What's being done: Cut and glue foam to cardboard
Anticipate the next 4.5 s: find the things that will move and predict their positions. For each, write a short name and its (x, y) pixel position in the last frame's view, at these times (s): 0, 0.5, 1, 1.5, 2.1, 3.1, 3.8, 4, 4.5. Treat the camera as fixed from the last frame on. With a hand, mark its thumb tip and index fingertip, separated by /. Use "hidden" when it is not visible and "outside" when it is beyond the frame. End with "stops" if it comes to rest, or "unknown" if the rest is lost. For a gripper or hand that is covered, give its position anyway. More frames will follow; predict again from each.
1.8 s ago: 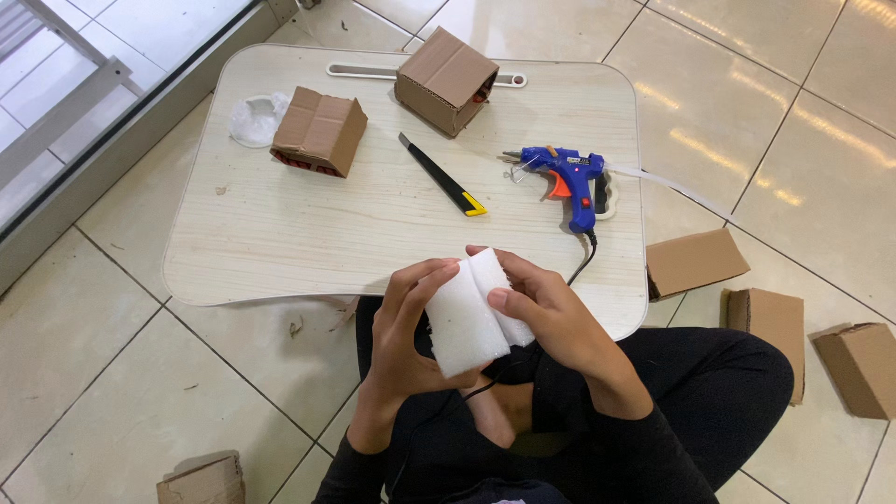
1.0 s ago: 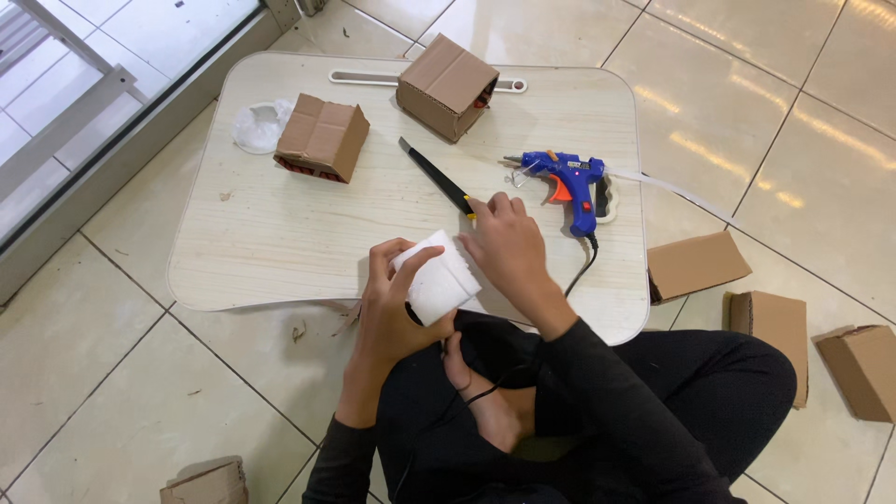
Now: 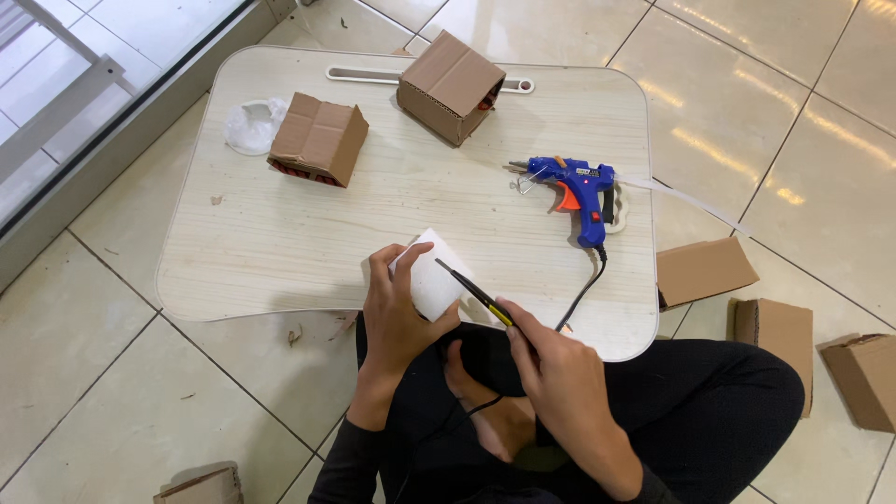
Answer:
black and yellow utility knife: (479, 294) (513, 295) (518, 270) (475, 295) (463, 287) (447, 277) (475, 277) (470, 278) (482, 281)
left hand: (453, 301)/(426, 248) (427, 303)/(443, 249) (429, 268)/(430, 277) (405, 282)/(430, 265) (404, 285)/(429, 265) (454, 304)/(431, 261) (460, 279)/(439, 262) stops
right hand: (512, 336)/(501, 300) (545, 331)/(539, 321) (563, 288)/(540, 266) (519, 308)/(493, 289) (506, 296)/(476, 280) (493, 280)/(458, 273) (526, 287)/(493, 274) (518, 285)/(486, 275) (531, 289)/(500, 279)

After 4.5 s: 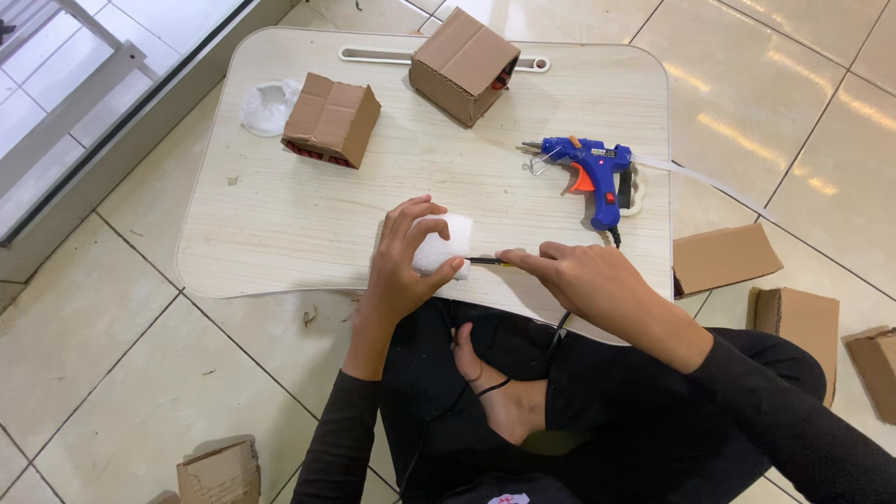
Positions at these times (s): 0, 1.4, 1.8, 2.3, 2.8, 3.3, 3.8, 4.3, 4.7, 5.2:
white foam block: (447, 244) (504, 239) (542, 253) (533, 262) (449, 288) (462, 288) (449, 293) (450, 296) (453, 292) (466, 285)
black and yellow utility knife: (490, 260) (482, 175) (482, 175) (482, 175) (481, 186) (559, 238) (512, 283) (497, 274) (489, 274) (502, 281)
left hand: (467, 258)/(447, 240) (488, 303)/(446, 232) (517, 284)/(491, 223) (501, 278)/(490, 206) (430, 279)/(447, 239) (461, 284)/(467, 259) (466, 317)/(461, 263) (466, 321)/(464, 263) (468, 309)/(468, 258) (490, 299)/(467, 261)
right hand: (540, 269)/(509, 259) (500, 250)/(518, 182) (547, 261)/(553, 191) (568, 274)/(560, 209) (475, 222)/(493, 208) (562, 282)/(556, 280) (550, 301)/(543, 291) (528, 279)/(525, 276) (520, 281)/(511, 275) (530, 289)/(520, 284)

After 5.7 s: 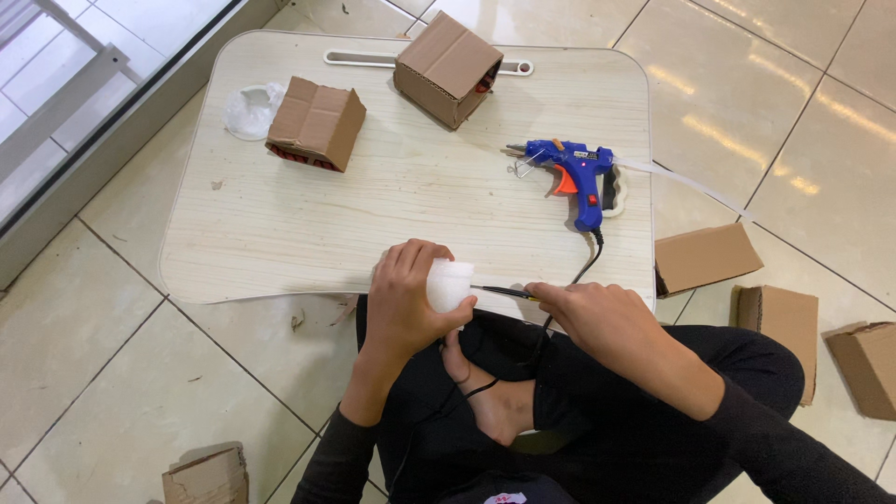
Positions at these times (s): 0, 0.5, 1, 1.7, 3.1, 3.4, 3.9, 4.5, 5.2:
white foam block: (449, 286) (456, 290) (489, 279) (536, 264) (544, 281) (561, 259) (499, 262) (475, 272) (488, 236)
white foam block: hidden hidden hidden (477, 321) (315, 247) stops
black and yellow utility knife: (511, 293) (513, 227) (426, 179) stops
small cardboard sleeve: (315, 125) (315, 125) (315, 125) (315, 125) (318, 122) (390, 151) (455, 258) (445, 266) (436, 296)
left hand: (471, 299)/(449, 262) (478, 314)/(462, 234) (512, 323)/(512, 281) (505, 369)/(480, 256) (355, 148)/(252, 73) (403, 222)/(350, 105) (457, 302)/(464, 197) (471, 314)/(451, 215) (469, 342)/(414, 236)
right hand: (547, 300)/(538, 292) (534, 268)/(522, 230) (481, 281)/(478, 235) (558, 237)/(526, 224) (552, 289)/(562, 252) (571, 274)/(587, 234) (504, 272)/(508, 205) (482, 271)/(475, 216) (496, 242)/(527, 191)

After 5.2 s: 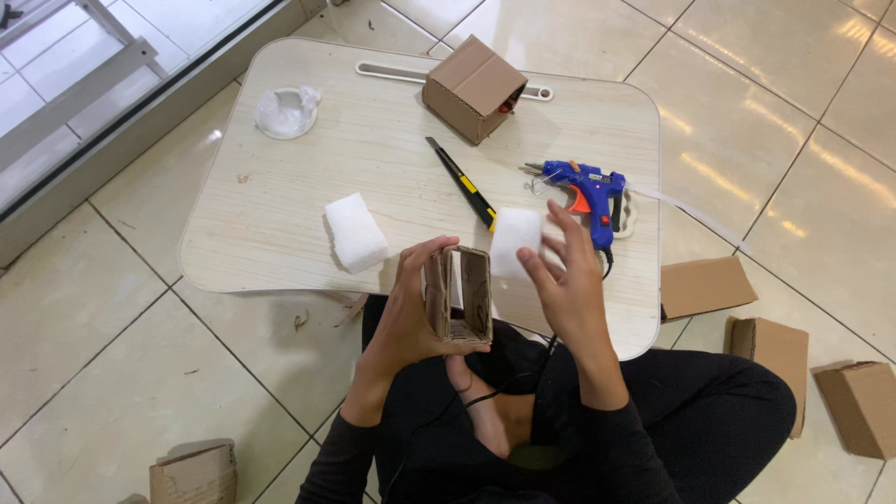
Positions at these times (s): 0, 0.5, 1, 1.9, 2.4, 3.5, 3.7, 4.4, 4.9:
white foam block: (515, 242) (527, 222) stops
small cardboard sleeve: (459, 297) (476, 280) (487, 264) (462, 168) (373, 145) stops
torn folded cardboard strip: (193, 475) (193, 475) (196, 470) (391, 403) (476, 269) (464, 296) (446, 300) (462, 283) (475, 275)
left hand: (490, 343)/(447, 236) (403, 352)/(362, 319) (443, 340)/(447, 324) (381, 483)/(368, 477) (478, 368)/(488, 375) (426, 345)/(395, 297) (399, 305)/(391, 265) (408, 307)/(375, 259) (455, 331)/(407, 249)
right hand: (520, 249)/(551, 204) (493, 285)/(511, 242) (506, 272)/(522, 229) (482, 191)/(515, 150) (545, 323)/(501, 284) (503, 324)/(492, 318) (491, 331)/(495, 342) (486, 348)/(484, 315) (492, 322)/(467, 312)

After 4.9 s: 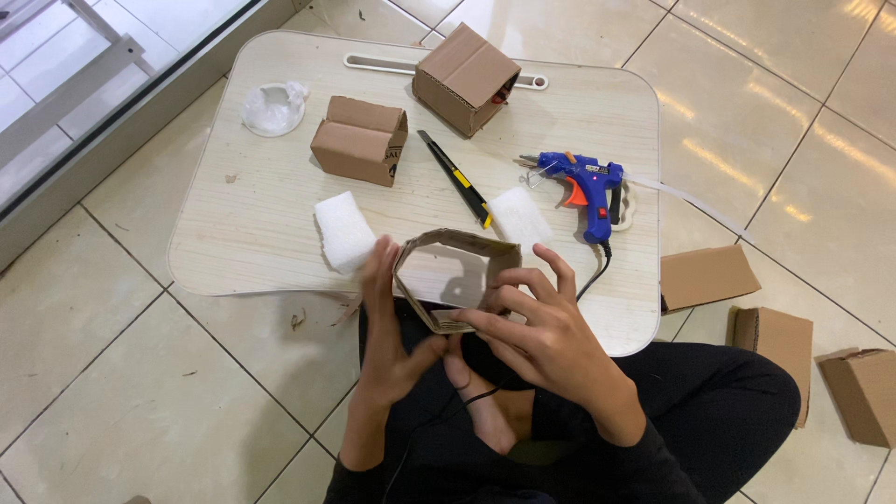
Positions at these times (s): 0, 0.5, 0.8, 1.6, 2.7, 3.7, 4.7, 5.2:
torn folded cardboard strip: (455, 279) (448, 276) (452, 279) (468, 290) (497, 302) (494, 313) (477, 325) (496, 297)
left hand: (444, 332)/(393, 248) (471, 342)/(408, 252) (469, 347)/(412, 260) (475, 367)/(416, 268) (485, 357)/(462, 297) (433, 326)/(442, 308) (430, 348)/(425, 331) (251, 370)/(249, 365)
right hand: (482, 322)/(456, 312) (463, 341)/(446, 334) (461, 353)/(446, 339) (469, 304)/(485, 227) (553, 297)/(560, 232) (558, 265)/(562, 228) (551, 265)/(567, 240) (558, 258)/(548, 239)

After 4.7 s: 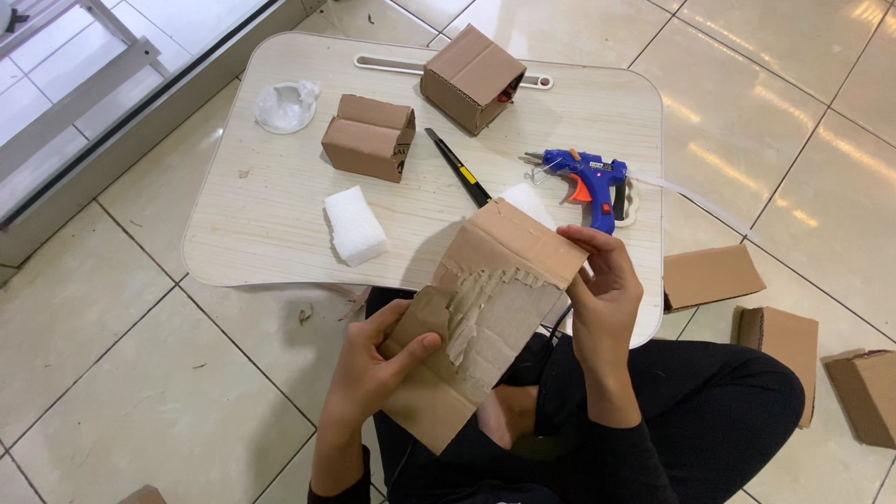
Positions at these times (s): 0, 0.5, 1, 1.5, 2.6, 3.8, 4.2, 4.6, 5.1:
white foam block: (526, 202) (526, 202) (526, 202) (526, 202) (526, 202) (516, 210) (514, 220) (487, 247) (484, 260)
torn folded cardboard strip: (483, 316) (502, 290) (501, 298) (475, 225) (367, 103) stops
folded cardboard sleeve: (143, 496) (143, 496) (157, 421) (169, 355) (465, 269) (338, 329) (428, 284) (451, 276) (441, 252)
left hand: (437, 338)/(432, 322) (263, 358)/(261, 354) (366, 423)/(364, 422) (177, 407)/(82, 404) (435, 296)/(410, 262) (317, 369)/(322, 372) (425, 326)/(403, 264) (469, 309)/(439, 233) (421, 267)/(431, 265)
right hand: (555, 258)/(571, 234) (563, 252)/(553, 234) (556, 265)/(554, 245) (535, 232)/(546, 198) (469, 300)/(490, 283) (522, 245)/(524, 206) (505, 253)/(531, 229) (511, 282)/(494, 227) (509, 288)/(477, 247)

